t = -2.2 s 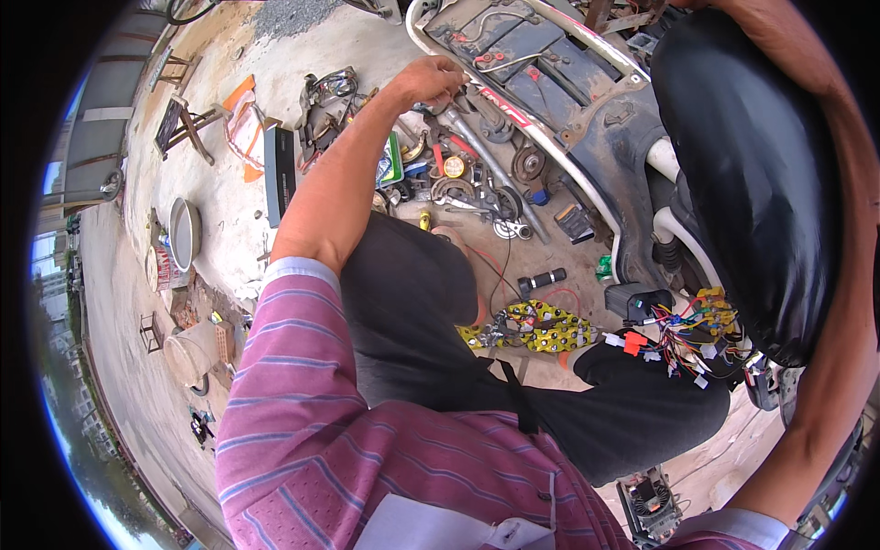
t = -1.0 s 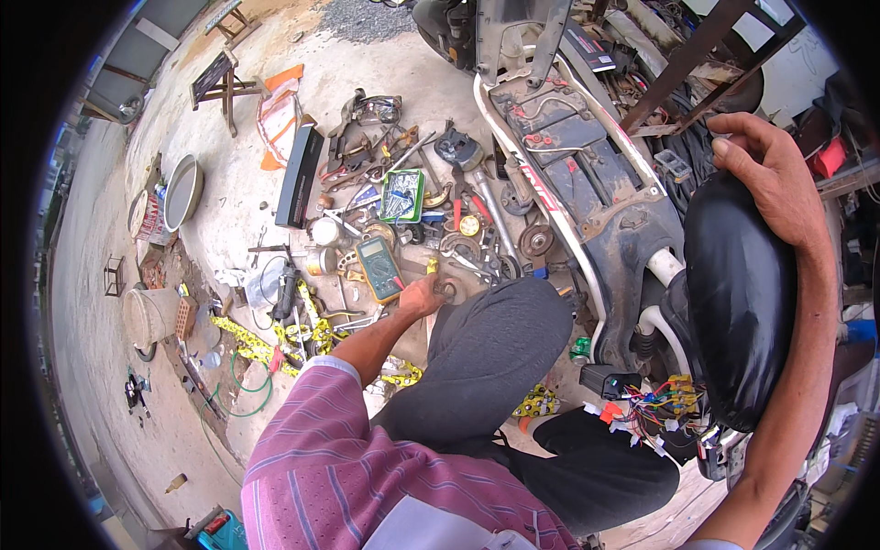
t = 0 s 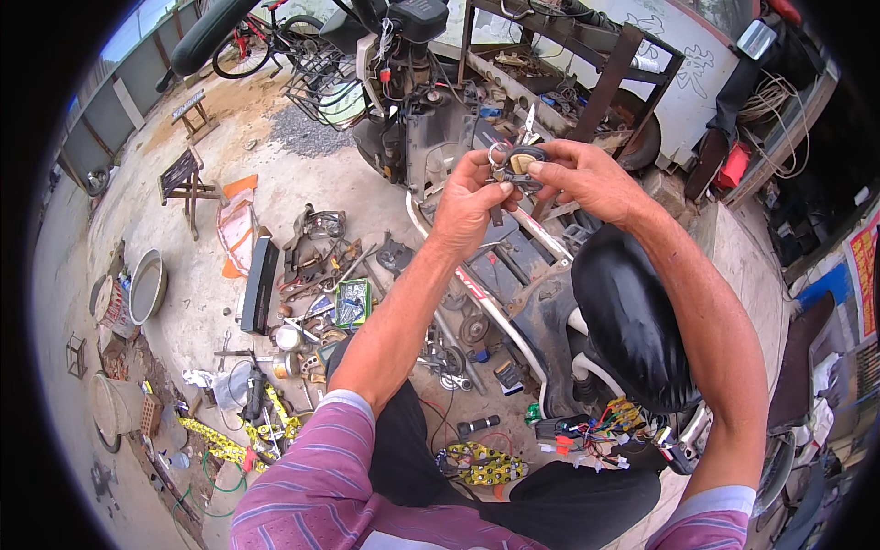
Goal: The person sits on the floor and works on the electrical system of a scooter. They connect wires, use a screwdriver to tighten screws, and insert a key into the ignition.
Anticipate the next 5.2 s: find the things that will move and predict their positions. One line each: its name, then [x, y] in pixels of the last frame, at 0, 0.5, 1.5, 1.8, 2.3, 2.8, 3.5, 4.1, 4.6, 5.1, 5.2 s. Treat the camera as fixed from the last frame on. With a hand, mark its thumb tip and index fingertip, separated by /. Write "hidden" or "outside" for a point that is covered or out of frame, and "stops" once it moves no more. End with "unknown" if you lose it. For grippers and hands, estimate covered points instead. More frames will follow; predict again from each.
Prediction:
bunch of keys with fob and small scissors: [517, 162] [516, 163] [523, 176] [521, 186] [518, 186] [515, 196] [506, 192] [505, 190] [524, 182] [532, 179] [533, 182]
left hand: [508, 185]/[503, 155] [499, 173]/[504, 146] [504, 192]/[511, 149] [501, 207]/[510, 157] [503, 183]/[502, 151] [504, 189]/[511, 174] [483, 172]/[484, 166] [470, 161]/[471, 162] [487, 170]/[500, 173] [498, 191]/[509, 173] [499, 191]/[509, 174]
right hand: [531, 171]/[532, 165] [532, 161]/[530, 165] [539, 150]/[531, 147] [539, 156]/[529, 149] [542, 159]/[530, 151] [536, 169]/[528, 162] [532, 172]/[527, 164] [534, 162]/[529, 159] [543, 144]/[534, 146] [564, 131]/[553, 133] [564, 132]/[553, 133]

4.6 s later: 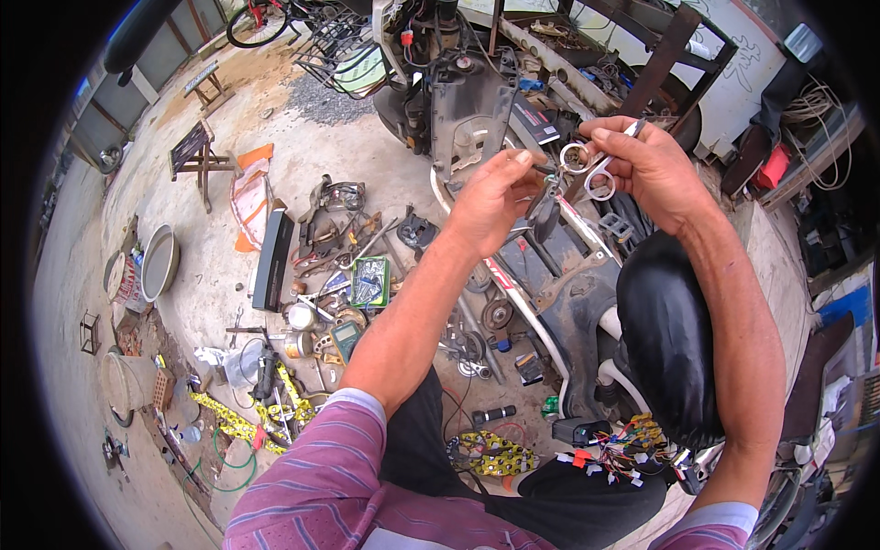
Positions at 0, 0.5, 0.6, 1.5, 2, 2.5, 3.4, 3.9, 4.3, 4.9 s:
bunch of keys with fob and small scissors: [569, 170] [578, 168] [580, 171] [584, 179] [596, 214] [536, 148] [583, 167] [579, 168] [578, 171] [587, 173]
left hand: [527, 154]/[541, 157] [539, 181]/[552, 159] [540, 181]/[552, 159] [559, 201]/[560, 172] [586, 242]/[585, 183] [521, 158]/[509, 138] [580, 200]/[558, 159] [575, 195]/[557, 160] [572, 200]/[560, 164] [573, 200]/[563, 174]
right hand: [597, 130]/[584, 130] [621, 117]/[605, 116] [620, 117]/[605, 116] [609, 121]/[597, 121] [591, 138]/[582, 138] [578, 143]/[569, 158] [601, 123]/[587, 139] [596, 123]/[583, 132] [590, 136]/[578, 141] [602, 125]/[591, 141]

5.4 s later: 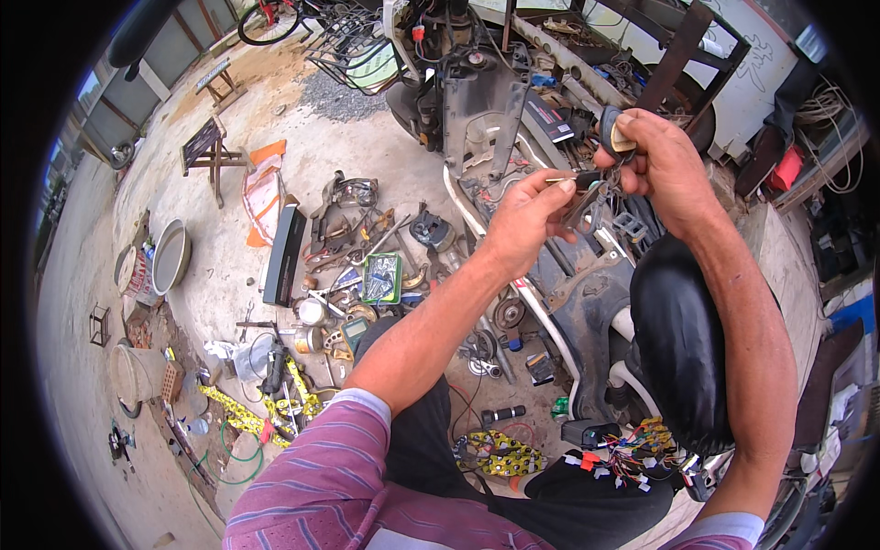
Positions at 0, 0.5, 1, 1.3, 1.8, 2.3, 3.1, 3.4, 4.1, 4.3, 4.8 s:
bunch of keys with fob and small scissors: [600, 170] [606, 163] [603, 154] [613, 156] [608, 156] [609, 155] [611, 157] [615, 159] [577, 172] [588, 173] [596, 173]
black plastic ignition panel with blue pegs: [483, 96] [483, 96] [473, 66] [439, 68] [436, 77] [436, 76] [467, 84] stops
left hand: [572, 183]/[578, 178] [526, 146]/[494, 99] [414, 80]/[422, 83] [373, 78]/[390, 88] [398, 91]/[399, 104] [400, 95]/[394, 101] [469, 161]/[465, 148] [577, 183]/[579, 171] [548, 133]/[553, 148] [520, 104]/[533, 121] [467, 111]/[457, 107]
right hand: [623, 115]/[611, 137] [625, 110]/[610, 129] [624, 103]/[607, 124] [634, 102]/[616, 120] [632, 101]/[613, 118] [632, 103]/[616, 120] [644, 99]/[607, 104] [653, 99]/[617, 99] [581, 151]/[581, 166] [589, 144]/[580, 157] [592, 143]/[584, 158]

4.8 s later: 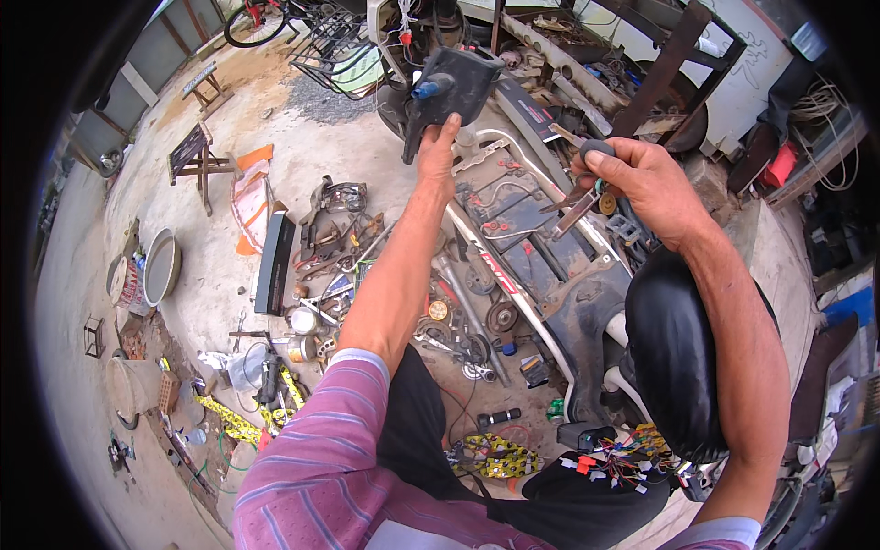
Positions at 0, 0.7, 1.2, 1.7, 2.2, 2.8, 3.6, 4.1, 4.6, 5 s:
bunch of keys with fob and small scissors: [591, 184] [562, 132] [529, 109] [524, 105] [517, 100] [509, 101] [509, 102] [509, 109] [509, 114] [490, 115]
left hand: [456, 116]/[446, 110] [412, 119]/[432, 113] [409, 120]/[435, 116] [411, 120]/[435, 118] [422, 119]/[447, 120] [416, 119]/[442, 116] [419, 120]/[440, 122] [429, 121]/[446, 125] [429, 122]/[446, 124] [413, 125]/[428, 123]
right hand: [588, 154]/[579, 168] [550, 97]/[557, 122] [514, 73]/[529, 94] [512, 75]/[524, 82] [504, 69]/[516, 83] [506, 66]/[498, 81] [502, 82]/[506, 99] [507, 89]/[511, 100] [509, 96]/[516, 95] [565, 139]/[564, 137]

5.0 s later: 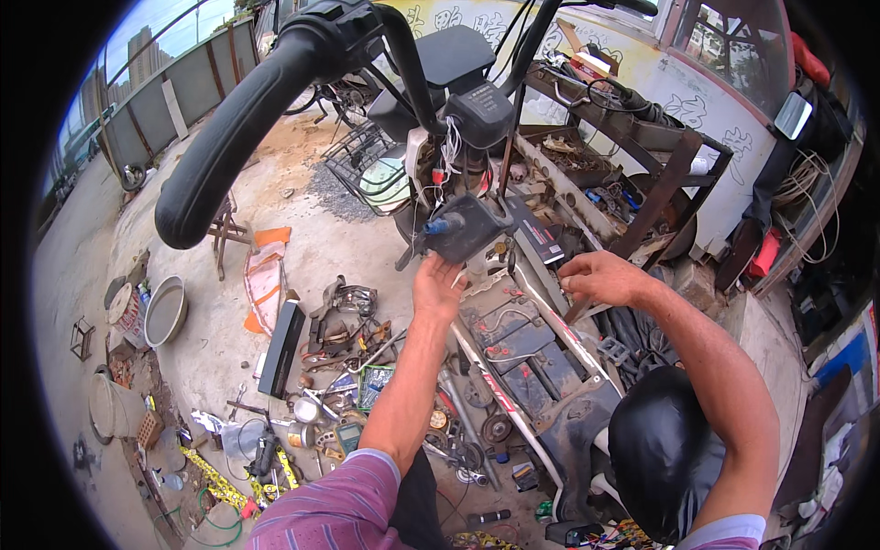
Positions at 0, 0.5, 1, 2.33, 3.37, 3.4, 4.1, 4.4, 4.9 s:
left hand: [433, 252]/[446, 251] [454, 291]/[466, 293] [423, 334]/[432, 340] [219, 148]/[220, 113] [235, 106]/[250, 57] [237, 107]/[249, 59] [234, 104]/[247, 55] [230, 106]/[244, 55] [228, 105]/[239, 54]
right hand: [567, 283]/[566, 277] [636, 393]/[626, 390] [629, 405]/[630, 397] [623, 405]/[625, 402] stops

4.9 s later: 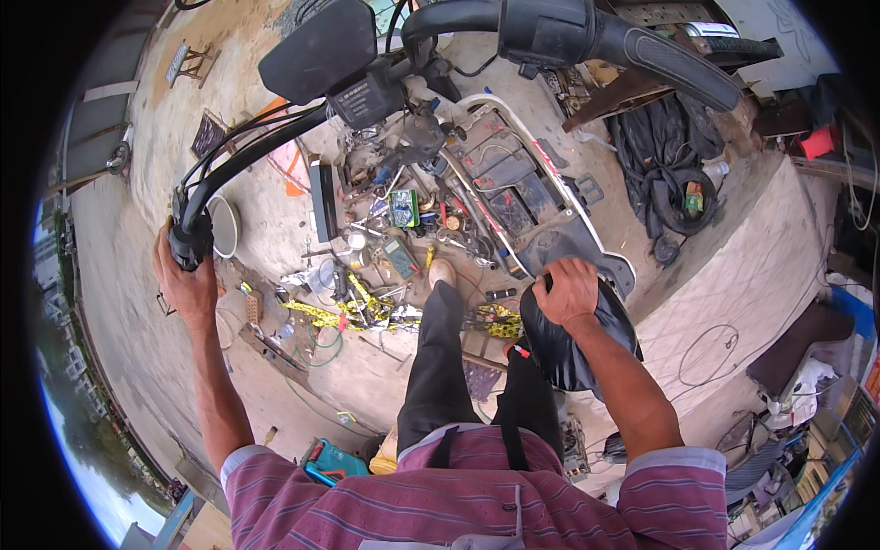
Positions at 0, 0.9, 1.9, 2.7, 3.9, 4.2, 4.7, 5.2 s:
left hand: [201, 239]/[168, 218] [166, 272]/[141, 276] [444, 278]/[440, 275] [472, 194]/[464, 195] [454, 162]/[456, 164] [454, 164]/[454, 167] [472, 168]/[466, 163] [472, 165]/[466, 162]
right hand: [543, 279]/[551, 275] [431, 284]/[434, 271] [444, 279]/[440, 268] [444, 281]/[443, 269] [448, 282]/[445, 270] stops

